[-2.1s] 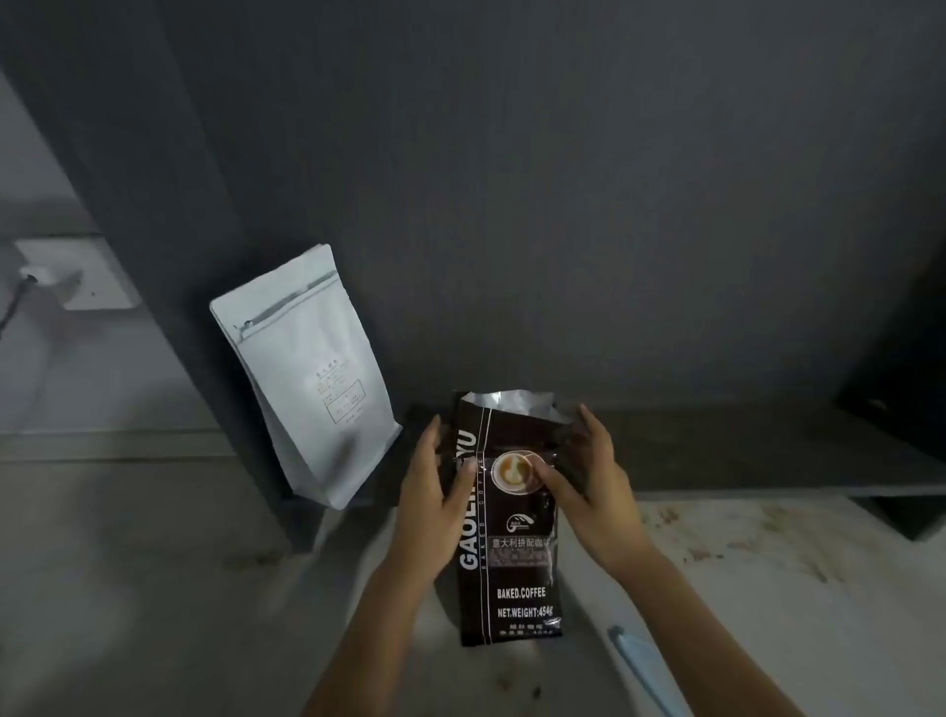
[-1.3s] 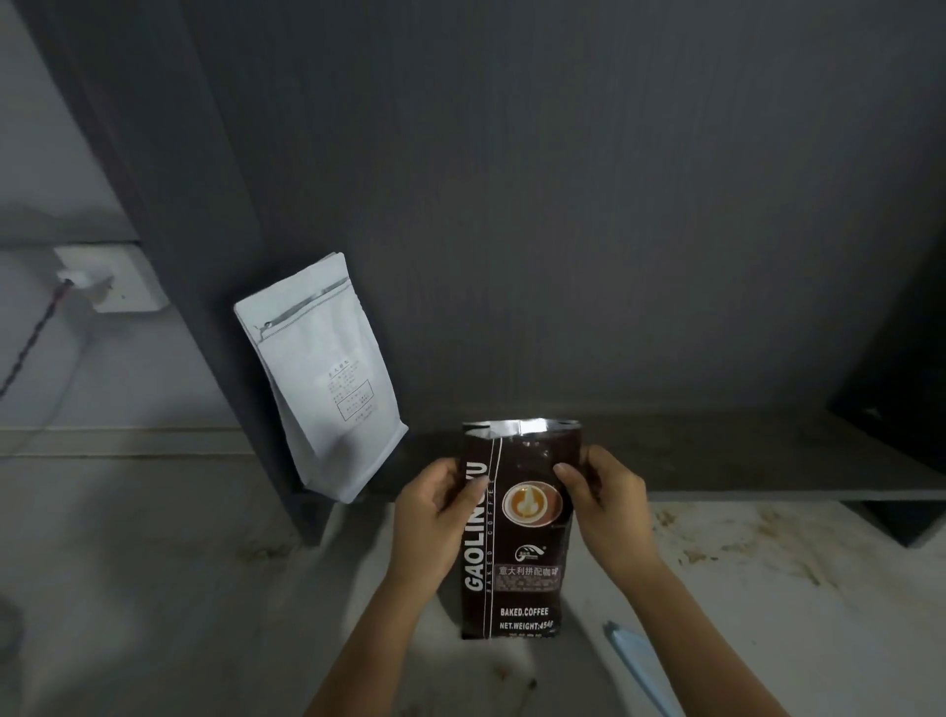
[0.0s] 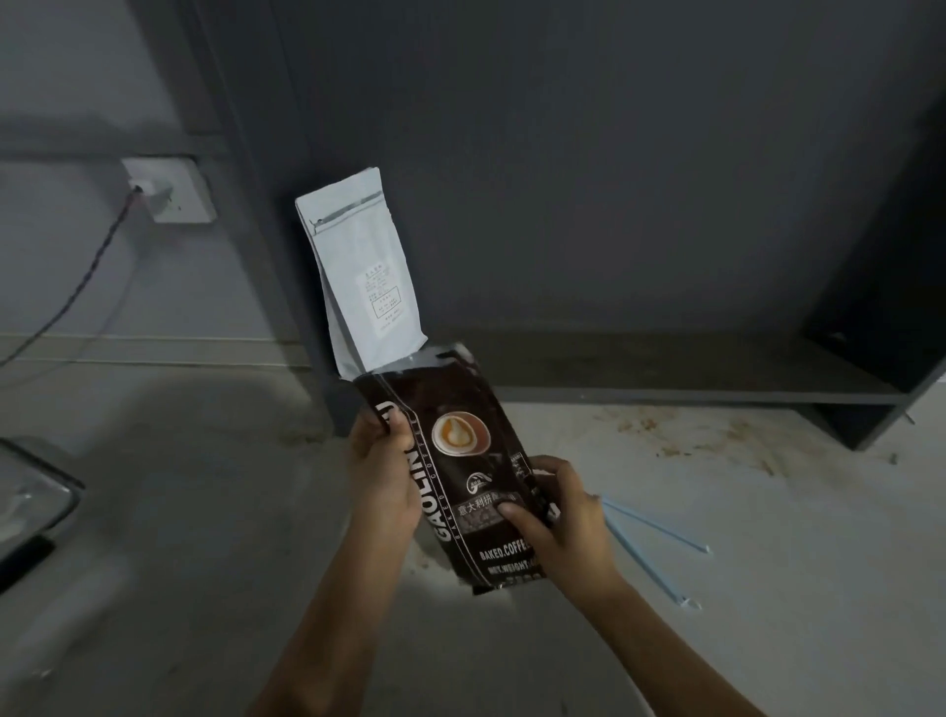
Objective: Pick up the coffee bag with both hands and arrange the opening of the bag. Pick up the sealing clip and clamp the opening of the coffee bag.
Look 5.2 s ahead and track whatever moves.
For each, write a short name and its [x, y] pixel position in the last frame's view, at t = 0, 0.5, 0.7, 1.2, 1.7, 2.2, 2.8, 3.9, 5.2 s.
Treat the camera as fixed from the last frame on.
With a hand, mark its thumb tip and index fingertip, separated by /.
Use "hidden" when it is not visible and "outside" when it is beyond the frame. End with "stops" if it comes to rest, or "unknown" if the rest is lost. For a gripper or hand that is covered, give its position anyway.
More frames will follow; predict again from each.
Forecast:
dark brown coffee bag: [464, 476] [497, 494] [496, 493] [500, 490] [496, 478] [492, 504] [496, 506] stops
light blue sealing clip: [647, 541] [647, 541] [647, 541] [647, 541] [647, 541] [647, 541] [647, 541] [685, 557] [572, 437]
left hand: [406, 409]/[406, 410] [461, 422]/[453, 436] [466, 431]/[463, 420] [467, 435]/[472, 424] [464, 415]/[466, 409] [480, 456]/[480, 447] [495, 458]/[488, 430] [486, 470]/[484, 454] [497, 455]/[502, 453]
right hand: [500, 504]/[525, 464] [525, 435]/[517, 427] [528, 439]/[520, 435] [528, 432]/[521, 420] [530, 415]/[525, 405] [539, 391]/[520, 401] [513, 463]/[514, 457] [624, 523]/[617, 503] [618, 405]/[631, 378]

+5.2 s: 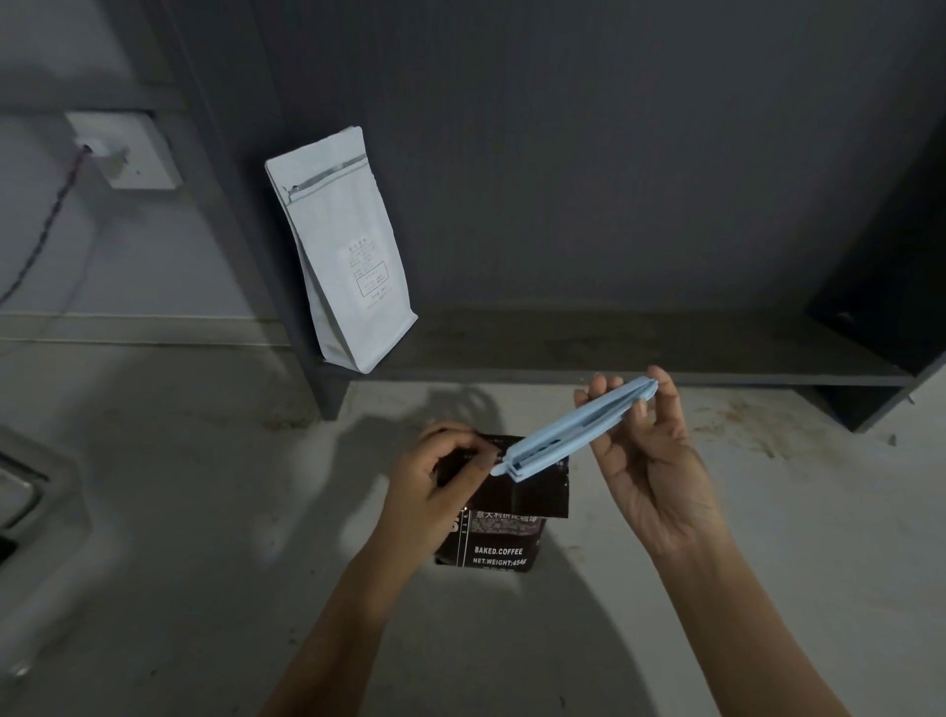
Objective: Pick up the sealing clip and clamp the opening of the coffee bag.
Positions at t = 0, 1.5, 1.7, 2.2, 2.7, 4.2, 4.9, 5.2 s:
dark brown coffee bag: [500, 506] [497, 502] [496, 497] [496, 498] [495, 500] [487, 500] [466, 517] [467, 517]
light blue sealing clip: [576, 429] [567, 432] [551, 426] [523, 449] [497, 445] [463, 450] [421, 446] [427, 441]
left hand: [497, 450]/[501, 447] [480, 462]/[472, 454] [482, 459]/[473, 452] [487, 462]/[473, 453] [480, 468]/[477, 450] [445, 461]/[443, 443] [435, 453]/[442, 449] [436, 448]/[441, 440]
right hand: [633, 399]/[645, 367] [590, 439]/[623, 440] [570, 464]/[584, 456] [582, 456]/[576, 437] [552, 469]/[561, 434] [528, 440]/[519, 400] [439, 455]/[465, 452] [444, 448]/[467, 448]

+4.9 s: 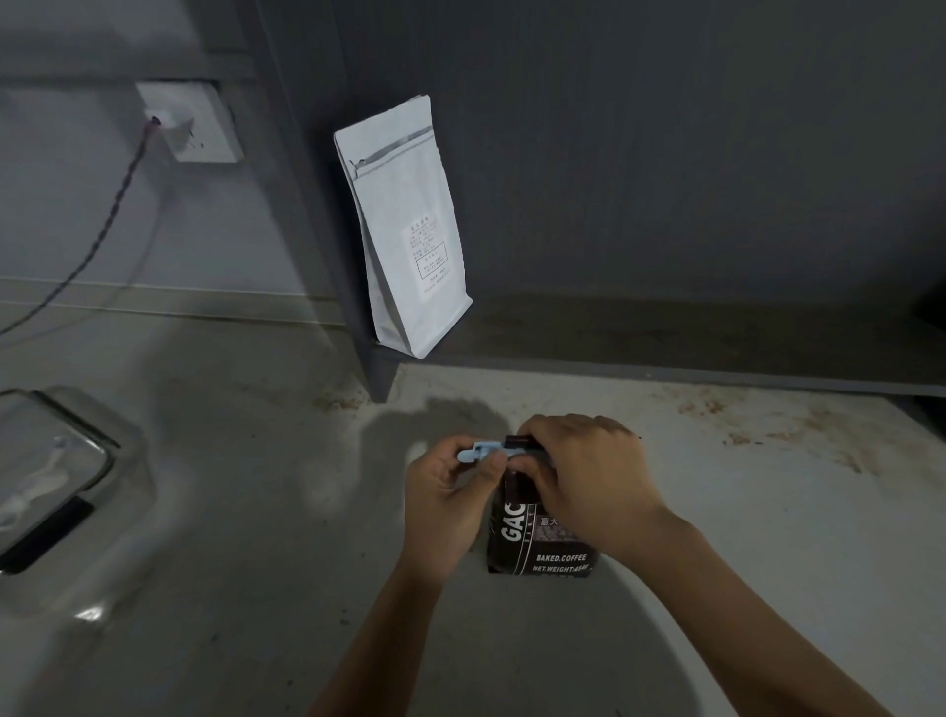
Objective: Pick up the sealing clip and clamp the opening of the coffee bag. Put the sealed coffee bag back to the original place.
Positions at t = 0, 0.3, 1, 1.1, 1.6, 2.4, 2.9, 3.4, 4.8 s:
dark brown coffee bag: [532, 520] [533, 520] [549, 510] [559, 505] [550, 498] [547, 367] [522, 254] [508, 249] [471, 279]
light blue sealing clip: [503, 451] [507, 447] [529, 449] [546, 450] [546, 416] [542, 218] [487, 148] [482, 181] [427, 229]
left hand: [502, 451]/[507, 446] [503, 446]/[505, 436] [485, 446]/[471, 470] [486, 451]/[476, 465] [556, 500]/[527, 451] [564, 377]/[562, 337] [493, 278]/[508, 288] [482, 280]/[491, 272] [463, 311]/[471, 306]
right hand: [504, 453]/[530, 450] [510, 446]/[532, 446] [519, 447]/[520, 401] [609, 400]/[607, 353] [598, 505]/[582, 513] [559, 443]/[576, 342] [521, 335]/[580, 236] [514, 316]/[543, 238] [495, 339]/[511, 274]

